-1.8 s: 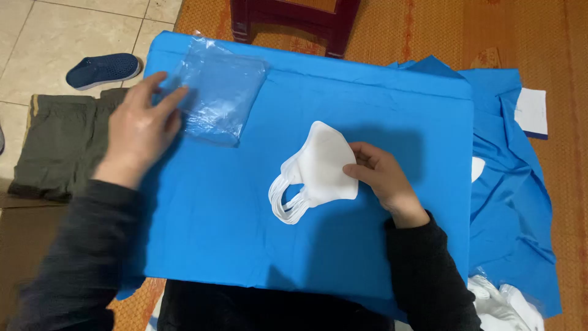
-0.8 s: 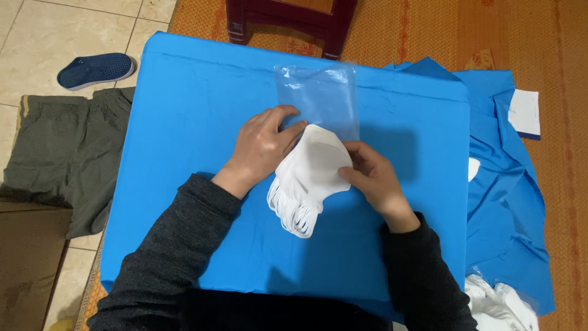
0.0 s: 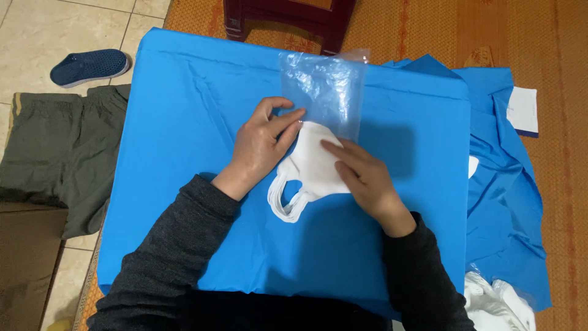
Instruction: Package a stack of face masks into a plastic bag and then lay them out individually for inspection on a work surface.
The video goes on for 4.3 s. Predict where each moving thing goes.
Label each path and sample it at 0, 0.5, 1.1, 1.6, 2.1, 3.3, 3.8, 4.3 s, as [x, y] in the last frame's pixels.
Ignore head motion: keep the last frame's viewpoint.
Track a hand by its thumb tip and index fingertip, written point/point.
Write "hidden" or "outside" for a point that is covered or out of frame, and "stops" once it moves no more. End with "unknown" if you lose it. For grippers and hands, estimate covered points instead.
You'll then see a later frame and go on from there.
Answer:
clear plastic bag: [322, 96] [325, 97] [312, 101] [310, 98] [312, 98] [314, 93] [315, 92] [299, 91]
stack of white face masks: [312, 167] [314, 165] [315, 163] [309, 154] [308, 148] [317, 126] [317, 117] [305, 100]
left hand: [297, 125]/[303, 112] [296, 133]/[277, 84] [307, 154]/[300, 137] [303, 135]/[296, 126] [289, 126]/[296, 124] [286, 138]/[287, 110] [285, 140]/[283, 98] [289, 146]/[269, 98]
right hand: [339, 162]/[323, 142] [341, 160]/[332, 143] [345, 156]/[337, 142] [334, 172]/[325, 134] [334, 156]/[318, 129] [335, 143]/[304, 110] [336, 136]/[305, 98] [321, 108]/[277, 82]

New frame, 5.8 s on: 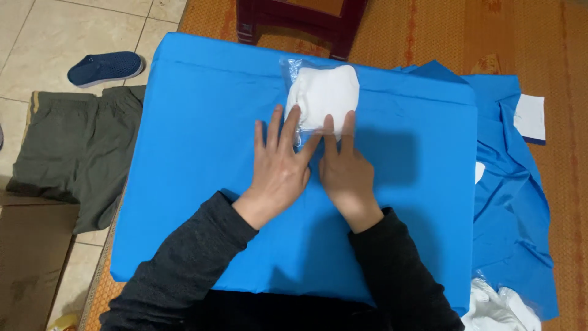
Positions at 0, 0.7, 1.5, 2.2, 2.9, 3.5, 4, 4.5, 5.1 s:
clear plastic bag: [321, 101] [327, 102] [317, 112] [311, 124] [314, 126] [325, 132] [324, 129] [331, 120] [338, 122]
stack of white face masks: [322, 99] [330, 98] [323, 104] [313, 117] [318, 117] [329, 124] [326, 122] [332, 120] [338, 121]
left hand: [300, 158]/[319, 136] [306, 135]/[306, 124] [290, 126]/[301, 99] [300, 163]/[293, 97] [296, 151]/[302, 107] [305, 150]/[315, 127] [294, 157]/[306, 152] [297, 157]/[294, 147] [305, 137]/[290, 110]
right hand: [330, 154]/[329, 117] [326, 150]/[331, 117] [325, 152]/[321, 131] [304, 162]/[298, 131] [283, 190]/[286, 170] [303, 197]/[293, 182] [342, 193]/[319, 175] [344, 156]/[343, 155] [354, 144]/[352, 148]

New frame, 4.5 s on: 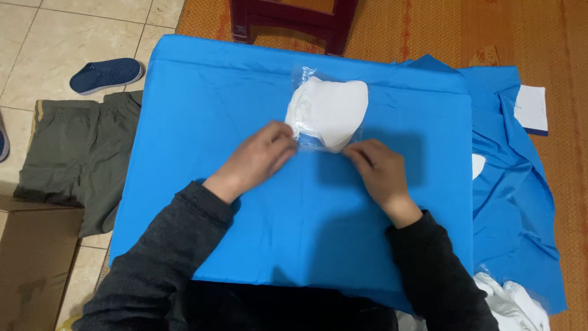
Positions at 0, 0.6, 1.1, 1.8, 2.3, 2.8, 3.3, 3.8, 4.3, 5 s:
clear plastic bag: [327, 112] [335, 114] [370, 139] [493, 166] [483, 198] stops
stack of white face masks: [328, 112] [335, 113] [372, 137] [493, 166] [482, 196] stops
clear plastic bag: hidden hidden hidden hidden hidden hidden hidden [483, 277] [429, 158] [324, 125]
stack of white face masks: hidden hidden hidden hidden hidden hidden hidden [484, 276] [424, 151] [318, 123]
left hand: [298, 154]/[295, 143] [306, 133]/[292, 106] [339, 164]/[343, 162] [284, 146]/[293, 134] [288, 152]/[299, 142] [310, 157]/[320, 144] [315, 155]/[325, 147] [312, 155]/[322, 147] [301, 139]/[318, 127] [294, 140]/[287, 109]
right hand: [347, 152]/[345, 152] [356, 140]/[354, 144] [387, 160]/[391, 131] [460, 191]/[482, 168] [441, 256]/[452, 236] [454, 270]/[478, 273] [452, 281]/[462, 270] [478, 262]/[502, 276] [440, 150]/[454, 125] [347, 137]/[355, 114]

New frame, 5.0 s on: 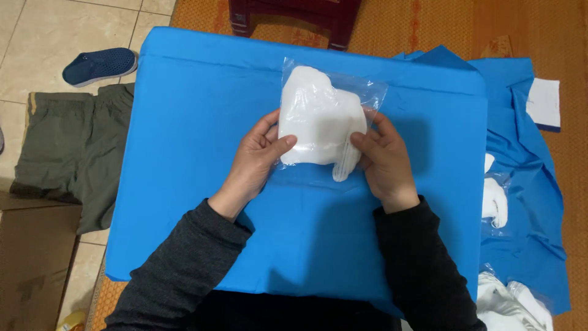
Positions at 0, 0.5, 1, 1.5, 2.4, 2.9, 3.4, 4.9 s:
clear plastic bag: [327, 123] [303, 104] [363, 97] [200, 102] [193, 97] stops
stack of white face masks: [321, 121] [307, 107] [323, 153] [449, 132] [435, 126] stops
white face mask: hidden hidden hidden hidden hidden [457, 111] [342, 123] [338, 125]
left hand: [294, 139]/[287, 105] [290, 141]/[267, 98] [294, 128]/[317, 104] [183, 62]/[182, 40] [294, 124]/[302, 118] [296, 131]/[306, 125] [308, 140]/[292, 90] [293, 130]/[293, 115]
right hand: [352, 135]/[361, 110] [283, 192]/[281, 168] [324, 162]/[344, 114] [453, 122]/[483, 102] [461, 120]/[497, 104] [486, 122]/[495, 118] [377, 131]/[382, 112] [469, 126]/[502, 104]

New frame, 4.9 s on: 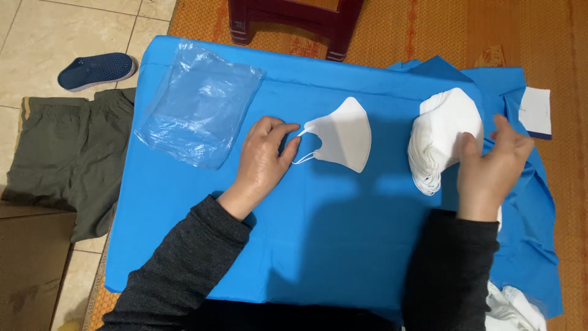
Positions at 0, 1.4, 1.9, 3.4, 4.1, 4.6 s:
white face mask: hidden [463, 113] [356, 120] [344, 135] stops
left hand: [298, 139]/[297, 124] [302, 137]/[302, 123] [300, 139]/[300, 109] [302, 141]/[299, 122] stops
right hand: [467, 137]/[498, 116] [490, 130]/[496, 131] [384, 141]/[396, 111] [455, 132]/[463, 113] [464, 142]/[492, 128] [507, 136]/[510, 134]

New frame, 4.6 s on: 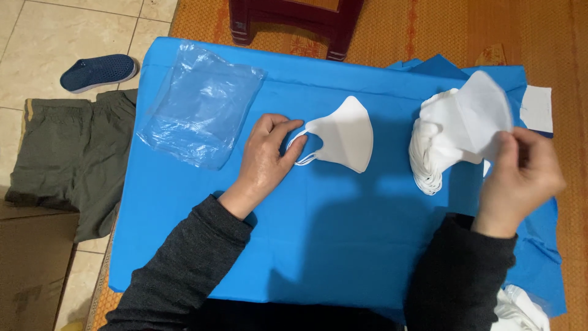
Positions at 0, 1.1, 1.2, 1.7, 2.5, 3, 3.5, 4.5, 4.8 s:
white face mask: [474, 116] [344, 134] [343, 136] [344, 135] [344, 135] [344, 135] [344, 135] hidden hidden
white face mask: hidden hidden hidden hidden [455, 123] [456, 121] [409, 129] [344, 134] [344, 134]
left hand: [304, 138]/[301, 121] [300, 143]/[308, 126] [297, 141]/[305, 126] [299, 140]/[301, 126] [306, 141]/[301, 120] [305, 141]/[300, 121] [312, 144]/[303, 103] [300, 140]/[307, 126] [294, 138]/[305, 127]
right hand: [508, 135]/[511, 133] [372, 145]/[368, 125] [370, 147]/[364, 131] [373, 149]/[372, 133] [450, 145]/[494, 122] [453, 145]/[489, 122] [437, 141]/[450, 139] [371, 145]/[365, 129] [370, 146]/[364, 132]

